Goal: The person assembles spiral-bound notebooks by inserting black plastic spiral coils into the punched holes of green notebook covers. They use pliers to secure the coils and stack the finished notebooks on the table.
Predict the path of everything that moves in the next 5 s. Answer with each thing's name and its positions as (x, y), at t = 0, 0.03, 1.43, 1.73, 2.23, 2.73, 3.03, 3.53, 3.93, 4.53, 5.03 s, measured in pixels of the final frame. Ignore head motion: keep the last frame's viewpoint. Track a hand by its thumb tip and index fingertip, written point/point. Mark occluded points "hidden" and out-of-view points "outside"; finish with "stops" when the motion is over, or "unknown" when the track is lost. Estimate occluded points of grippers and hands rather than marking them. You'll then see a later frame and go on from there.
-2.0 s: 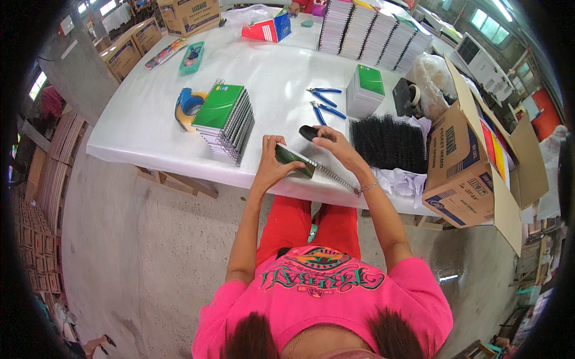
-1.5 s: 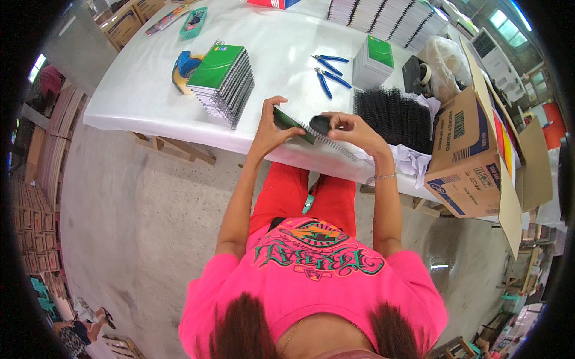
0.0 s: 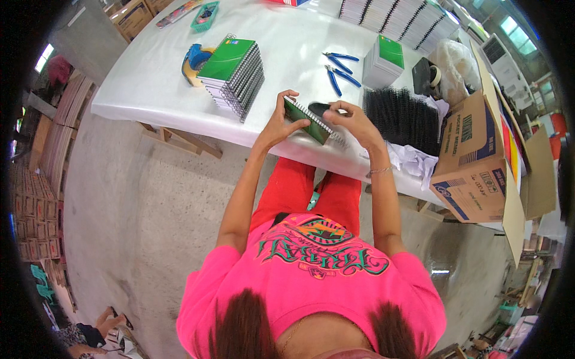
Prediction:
green pocket notebook: (307, 121) (307, 122) (298, 119) (313, 118) (302, 124) (316, 118) (316, 117) (314, 113) (314, 111) (240, 58) (227, 56)
black rubber pad: (320, 109) (323, 110) (312, 98) stops
blue-handled pliers: (338, 77) (338, 77) (338, 77) (339, 79) (314, 123) (297, 138) (296, 140) (297, 140) (307, 141) (346, 94) (344, 103)
black spiral coil: (317, 120) (321, 124) (302, 110) (319, 111) (318, 115) (320, 110) (319, 109) (317, 105) (316, 104) (231, 32) (212, 43)
left hand: (311, 126)/(295, 95) (311, 125)/(295, 95) (291, 119)/(279, 110) (301, 117)/(291, 107) (296, 117)/(296, 108) (290, 121)/(296, 109) (291, 121)/(296, 109) (291, 121)/(297, 108) (291, 121)/(295, 109) (216, 62)/(205, 56) (201, 59)/(196, 62)
right hand: (329, 113)/(328, 117) (331, 110)/(328, 115) (326, 88)/(338, 70) (337, 87)/(346, 76) (314, 137)/(324, 106) (298, 155)/(306, 126) (296, 156)/(306, 128) (297, 158)/(306, 129) (315, 137)/(296, 138) (336, 100)/(353, 92) (345, 103)/(365, 85)

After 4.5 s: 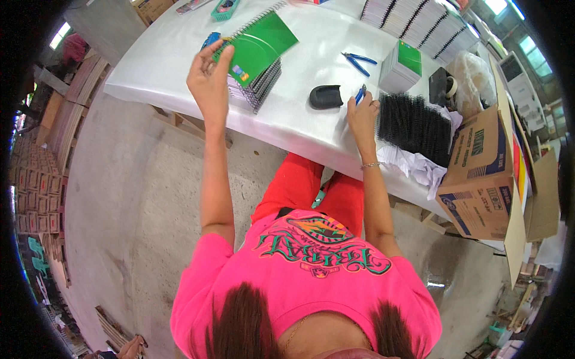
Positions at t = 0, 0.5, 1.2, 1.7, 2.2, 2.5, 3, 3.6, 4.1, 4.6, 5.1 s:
green pocket notebook: (258, 48) (245, 46) stops
green pocket notebook: (410, 57) (410, 57) (407, 57) (422, 60) (351, 123) (320, 122) stops
black spiral coil: (252, 22) (231, 32) (234, 35) (230, 40) stops
black spiral coil: hidden hidden hidden hidden hidden hidden hidden hidden hidden (404, 132) (357, 131)
left hand: (234, 50)/(223, 44) (219, 47)/(214, 50) (215, 49)/(216, 51) (268, 58)/(262, 50) (326, 117)/(332, 109) (302, 118)/(307, 112) (302, 123)/(307, 115) (316, 127)/(312, 116) (335, 134)/(313, 118) (342, 132)/(317, 115) (340, 131)/(319, 115)
right hand: (351, 100)/(368, 93) (359, 103)/(380, 87) (419, 64)/(427, 68) (421, 68)/(429, 68) (375, 126)/(374, 116) (436, 145)/(447, 143) (435, 148)/(440, 146) (434, 146)/(438, 146) (447, 138)/(446, 138) (409, 128)/(407, 123) (350, 134)/(355, 126)

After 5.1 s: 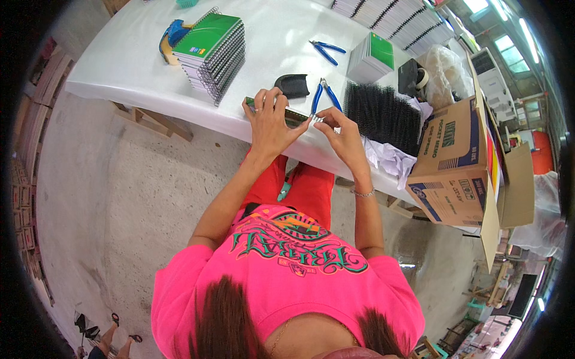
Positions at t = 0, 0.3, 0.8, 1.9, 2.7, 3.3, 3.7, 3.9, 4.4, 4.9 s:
black rubber pad: (292, 86) (292, 86) (292, 86) (292, 86) (284, 84) (319, 115) (315, 115) (315, 113) (306, 110) (298, 110)
black spiral coil: (325, 122) (327, 120) (322, 122) (327, 128) (327, 128) (319, 143) (316, 145) (318, 140) (307, 135) (305, 133)
left hand: (306, 121)/(285, 106) (305, 122)/(287, 106) (306, 122)/(289, 104) (294, 118)/(271, 96) (287, 116)/(264, 91) (286, 117)/(267, 92) (284, 123)/(267, 93) (286, 124)/(264, 83) (289, 125)/(265, 80) (290, 128)/(269, 85)
right hand: (318, 125)/(323, 117) (319, 121)/(323, 113) (316, 121)/(318, 116) (314, 92)/(305, 83) (285, 97)/(292, 85) (334, 124)/(322, 121) (329, 127)/(325, 124) (324, 131)/(321, 125) (323, 119)/(322, 118) (310, 116)/(311, 116)

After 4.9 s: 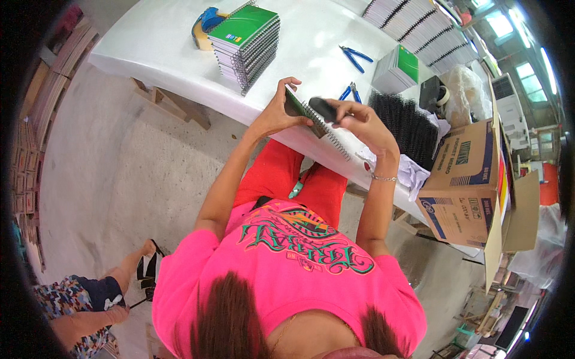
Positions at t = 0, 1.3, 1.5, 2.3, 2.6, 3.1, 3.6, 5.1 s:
green pocket notebook: (305, 112) (310, 111) (311, 110) (313, 102) (311, 101) (308, 100) (311, 97) (303, 91)
black rubber pad: (323, 109) (317, 90) (316, 87) (319, 69) stops
blue-handled pliers: (351, 92) (351, 92) (351, 92) (351, 92) (347, 95) (381, 104) (302, 123) (321, 114)
black spiral coil: (327, 133) (326, 110) (332, 109) (319, 92) (316, 91) (313, 85) (313, 86) (304, 77)
left hand: (312, 127)/(297, 83) (297, 97)/(302, 82) (298, 97)/(303, 79) (295, 97)/(297, 80) (295, 98)/(294, 88) (291, 92)/(287, 89) (292, 97)/(291, 89) (286, 91)/(286, 79)
right hand: (334, 117)/(335, 118) (324, 95)/(320, 97) (324, 88)/(319, 92) (332, 77)/(341, 69) (337, 94)/(359, 86) (395, 101)/(383, 89) (298, 136)/(307, 99) (315, 115)/(317, 102)

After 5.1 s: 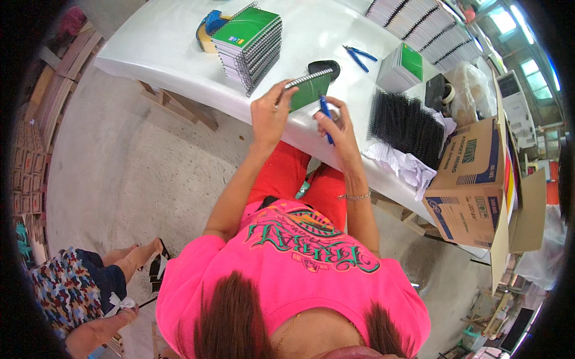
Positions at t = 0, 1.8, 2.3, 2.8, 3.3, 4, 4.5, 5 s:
green pocket notebook: (308, 91) (246, 30) (248, 24) stops
blue-handled pliers: (325, 113) (350, 86) (352, 91) stops
black spiral coil: (309, 77) hidden (238, 14) stops
left hand: (292, 91)/(291, 79) (281, 10)/(286, 13) (308, 88)/(309, 62) (312, 76)/(305, 58) (313, 76)/(306, 58) (292, 166)/(290, 157) (282, 140)/(275, 135) (278, 130)/(278, 119)
right hand: (320, 115)/(322, 101) (337, 87)/(354, 81) (330, 84)/(331, 78) (326, 84)/(327, 79) (328, 84)/(327, 81) (310, 183)/(313, 174) (340, 166)/(353, 167) (336, 157)/(339, 154)

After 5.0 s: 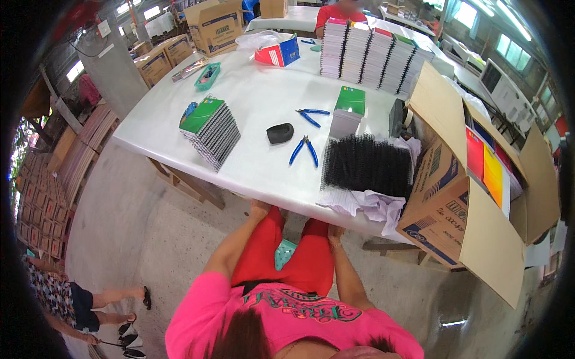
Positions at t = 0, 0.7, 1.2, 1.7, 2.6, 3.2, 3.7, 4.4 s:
left hand: (268, 203)/(267, 193) (290, 206)/(288, 195) unknown
right hand: (329, 220)/(333, 216) (326, 221)/(331, 217) (333, 214)/(337, 210) (335, 221)/(340, 218) (339, 226)/(344, 222) (338, 229)/(344, 224) (339, 232)/(345, 225) (356, 241)/(359, 239)

